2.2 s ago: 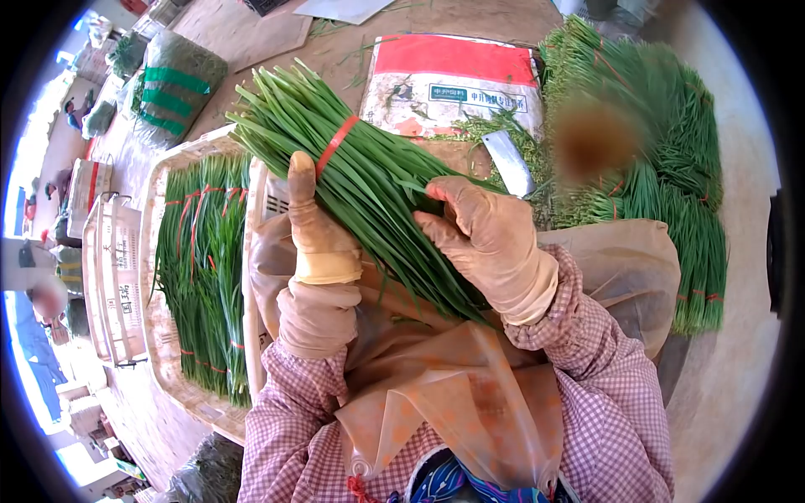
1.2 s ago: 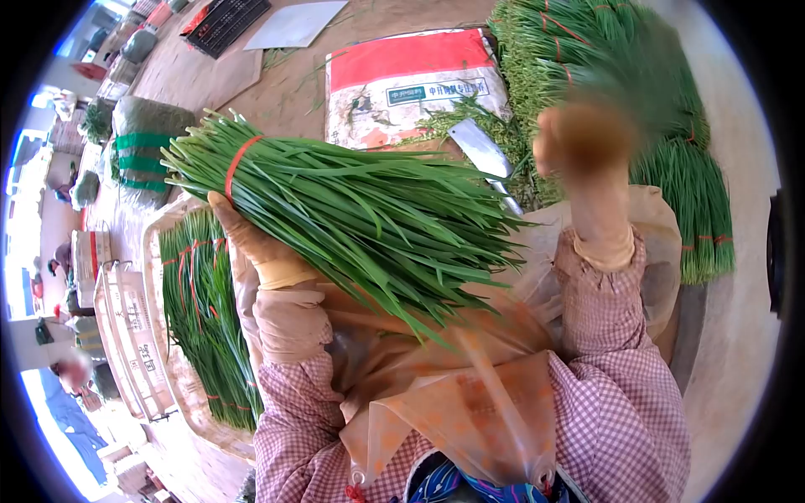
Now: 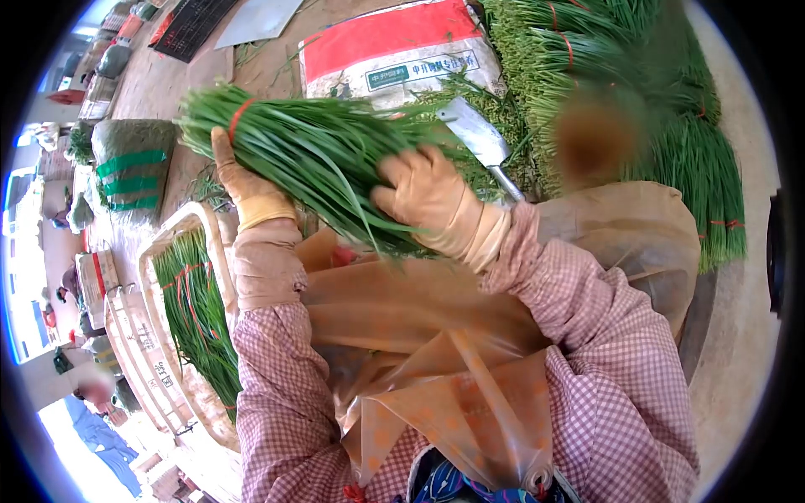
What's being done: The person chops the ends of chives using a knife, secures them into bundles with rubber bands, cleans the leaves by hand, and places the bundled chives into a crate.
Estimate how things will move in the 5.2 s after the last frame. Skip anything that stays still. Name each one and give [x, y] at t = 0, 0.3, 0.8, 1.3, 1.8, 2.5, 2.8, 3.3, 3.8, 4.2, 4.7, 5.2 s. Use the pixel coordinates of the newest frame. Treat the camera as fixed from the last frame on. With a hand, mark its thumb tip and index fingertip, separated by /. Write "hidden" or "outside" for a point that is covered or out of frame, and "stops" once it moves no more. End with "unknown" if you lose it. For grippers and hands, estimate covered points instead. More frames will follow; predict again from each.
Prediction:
chive bundle with red rubber band: [308, 157] [311, 139] [364, 192] [360, 195] [380, 183] [365, 222] [347, 254] [340, 258] [361, 253] [351, 254] [366, 264] [371, 284]
steel cleaver: [478, 136] [478, 136] [476, 134] [464, 103] [459, 120] [364, 328] stops
left hand: [211, 132]/[244, 111] [291, 84]/[297, 78] [401, 197]/[372, 152] [409, 192]/[371, 143] [402, 172]/[358, 133] [410, 234]/[306, 166] [407, 261]/[289, 208] [394, 260]/[272, 215] [406, 267]/[299, 203] [406, 259]/[289, 210] [405, 276]/[298, 201] [341, 273]/[316, 201]
right hand: [403, 217]/[391, 200] [444, 165]/[448, 162] [503, 187]/[500, 153] [470, 154]/[477, 142] [480, 149]/[485, 124] [445, 77]/[445, 66] [376, 253]/[368, 234] [338, 273]/[346, 247] [375, 277]/[364, 250] [365, 261]/[365, 237] [532, 102]/[512, 94] [384, 326]/[402, 220]

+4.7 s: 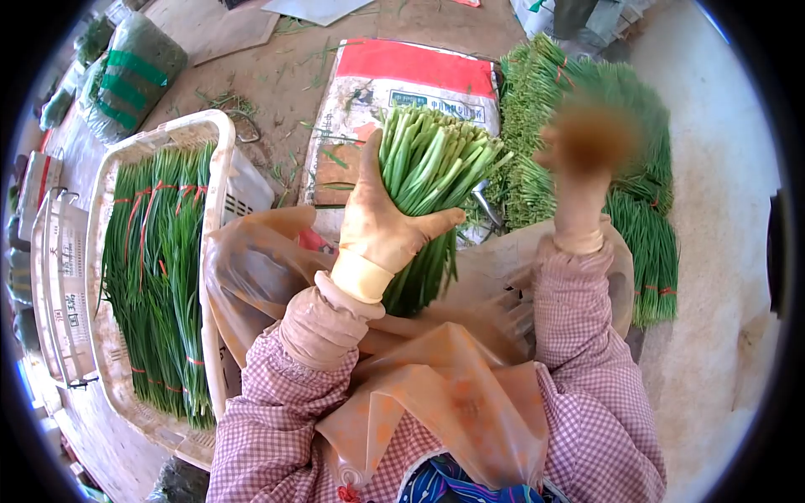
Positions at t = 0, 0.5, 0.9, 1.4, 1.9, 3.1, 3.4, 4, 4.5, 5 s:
chive bundle with red rubber band: [428, 201] [429, 218] [438, 212] [427, 216] [420, 221] [432, 225] [436, 228] [446, 226] [435, 228] [441, 227]
left hand: [462, 217]/[382, 131] [445, 180]/[413, 133] [282, 137]/[284, 109] [440, 276]/[425, 176] [395, 253]/[426, 181] [409, 245]/[435, 178] [422, 250]/[437, 178] [429, 258]/[449, 180] [409, 253]/[427, 181] [426, 246]/[436, 178]
right hand: [570, 135]/[557, 128] [420, 267]/[453, 185] [421, 265]/[457, 188] [488, 276]/[510, 185] [481, 233]/[497, 197] [602, 156]/[602, 125] [489, 190]/[492, 161] [569, 198]/[561, 188] [738, 144]/[730, 130] [487, 197]/[500, 173]

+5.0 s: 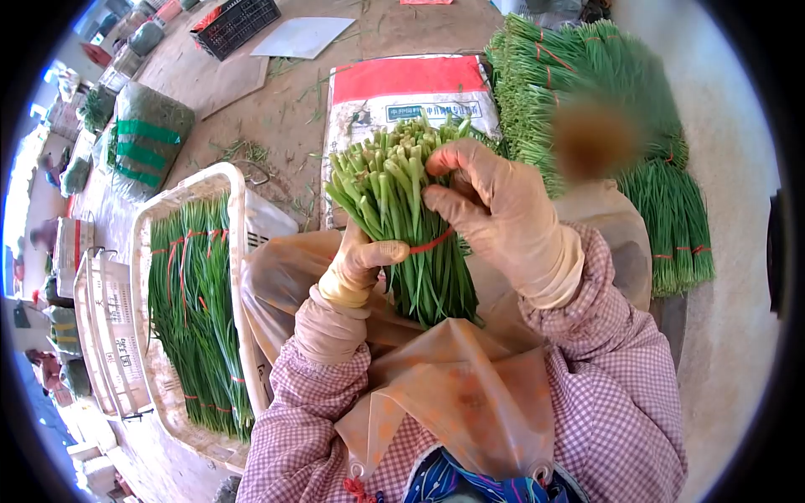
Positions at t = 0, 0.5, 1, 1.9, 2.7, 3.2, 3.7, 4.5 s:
chive bundle with red rubber band: [415, 229] [420, 233] [418, 232] [427, 221] [297, 178] [170, 309] [212, 363] [200, 313]
left hand: [396, 249]/[408, 185] [392, 261]/[416, 194] [397, 255]/[417, 198] [444, 259]/[405, 170] [240, 330]/[199, 278] [167, 429]/[163, 424] [167, 421]/[162, 417] [232, 374]/[211, 360]
right hand: [430, 195]/[436, 169] [580, 128]/[573, 125] [457, 210]/[466, 200] [590, 114]/[573, 104] [315, 202]/[299, 135] [184, 301]/[139, 325] [231, 359]/[206, 382] [221, 356]/[197, 355]

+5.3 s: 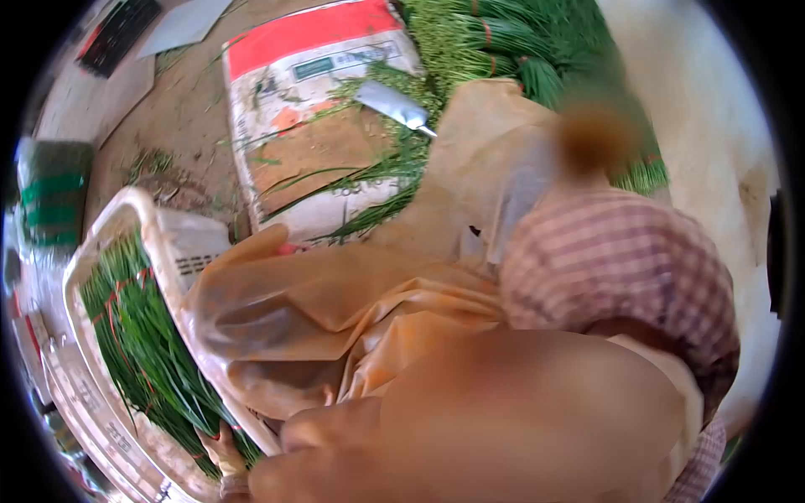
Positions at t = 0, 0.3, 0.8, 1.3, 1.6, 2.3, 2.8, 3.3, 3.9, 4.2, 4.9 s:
chive bundle with red rubber band: [176, 365] [181, 390] stops
chive bundle with long red tie: hidden [579, 140] [579, 140] [586, 142] [631, 133] [187, 280] [248, 335] [262, 313] [260, 331] stops
left hand: [214, 398]/[189, 388] [195, 331]/[165, 319] [175, 239]/[143, 219] [409, 200]/[406, 165] [498, 180]/[476, 148] [227, 403]/[165, 344] [230, 409]/[210, 381] [278, 427]/[270, 415] [309, 397]/[308, 388] [316, 393]/[316, 383] [314, 392]/[309, 393]
right hand: [362, 457]/[323, 424] [660, 119]/[652, 110] [606, 164]/[624, 154] [601, 175]/[621, 144] [648, 154]/[634, 137] [208, 412]/[160, 336] [287, 365]/[266, 333] [286, 330]/[256, 301] [356, 267]/[348, 249] [301, 332]/[283, 305] [333, 391]/[332, 382]

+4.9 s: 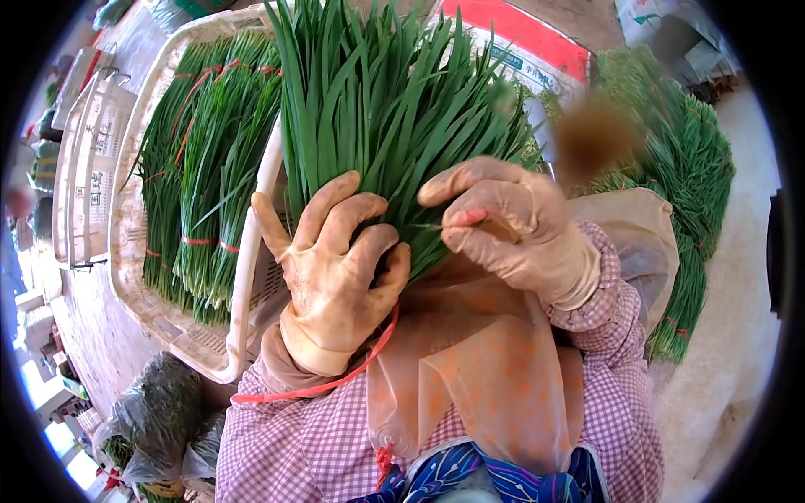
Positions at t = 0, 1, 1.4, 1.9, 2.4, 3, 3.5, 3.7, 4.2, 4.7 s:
chive bundle with long red tie: [377, 170] [381, 171] [381, 172] [383, 169] [391, 163] [384, 161] [392, 175] [398, 174] [384, 167] [394, 165]
left hand: [385, 248]/[393, 239] [392, 251]/[390, 248] [391, 257]/[394, 249] [372, 249]/[381, 234] [378, 255]/[390, 232] [387, 253]/[394, 232] [379, 250]/[385, 228] [379, 241]/[387, 209] [380, 246]/[383, 213] [383, 249]/[388, 223]
right hand: [446, 240]/[457, 230] [416, 232]/[413, 225] [584, 143]/[582, 134] [437, 245]/[442, 217] [487, 211]/[492, 182] [523, 71]/[522, 73] [434, 273]/[440, 232] [440, 280]/[448, 247] [413, 244]/[419, 207] [422, 239]/[422, 203]

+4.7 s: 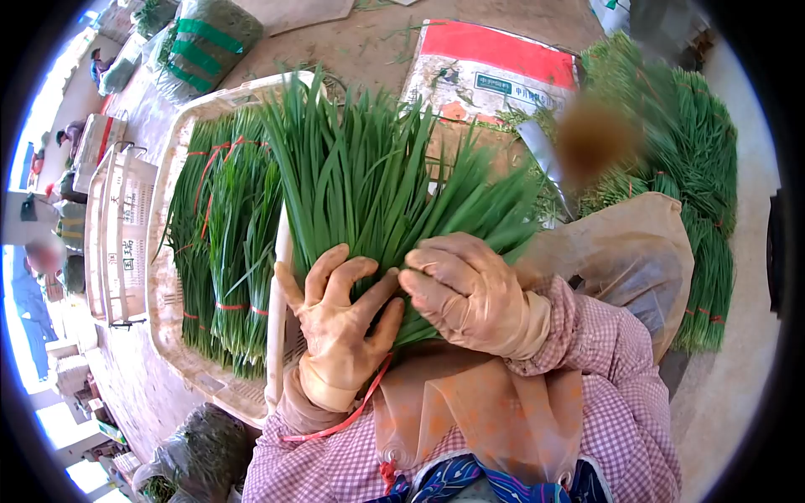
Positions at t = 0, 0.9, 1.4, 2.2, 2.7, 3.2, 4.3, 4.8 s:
chive bundle with long red tie: [384, 233] [375, 251] [373, 239] [371, 232] [369, 231] [371, 233] [376, 255] [371, 251]
left hand: [387, 306]/[386, 284] [349, 280]/[255, 233] [344, 285]/[358, 273] [387, 290]/[385, 270] [390, 290]/[387, 270] [389, 291]/[387, 271] [332, 278]/[311, 234] [327, 282]/[311, 233]
right hand: [417, 295]/[409, 266] [410, 322]/[414, 296] [405, 313]/[417, 299] [383, 187]/[382, 165] [391, 193]/[380, 177] [399, 181]/[397, 176] [422, 309]/[418, 290] [400, 330]/[394, 296]

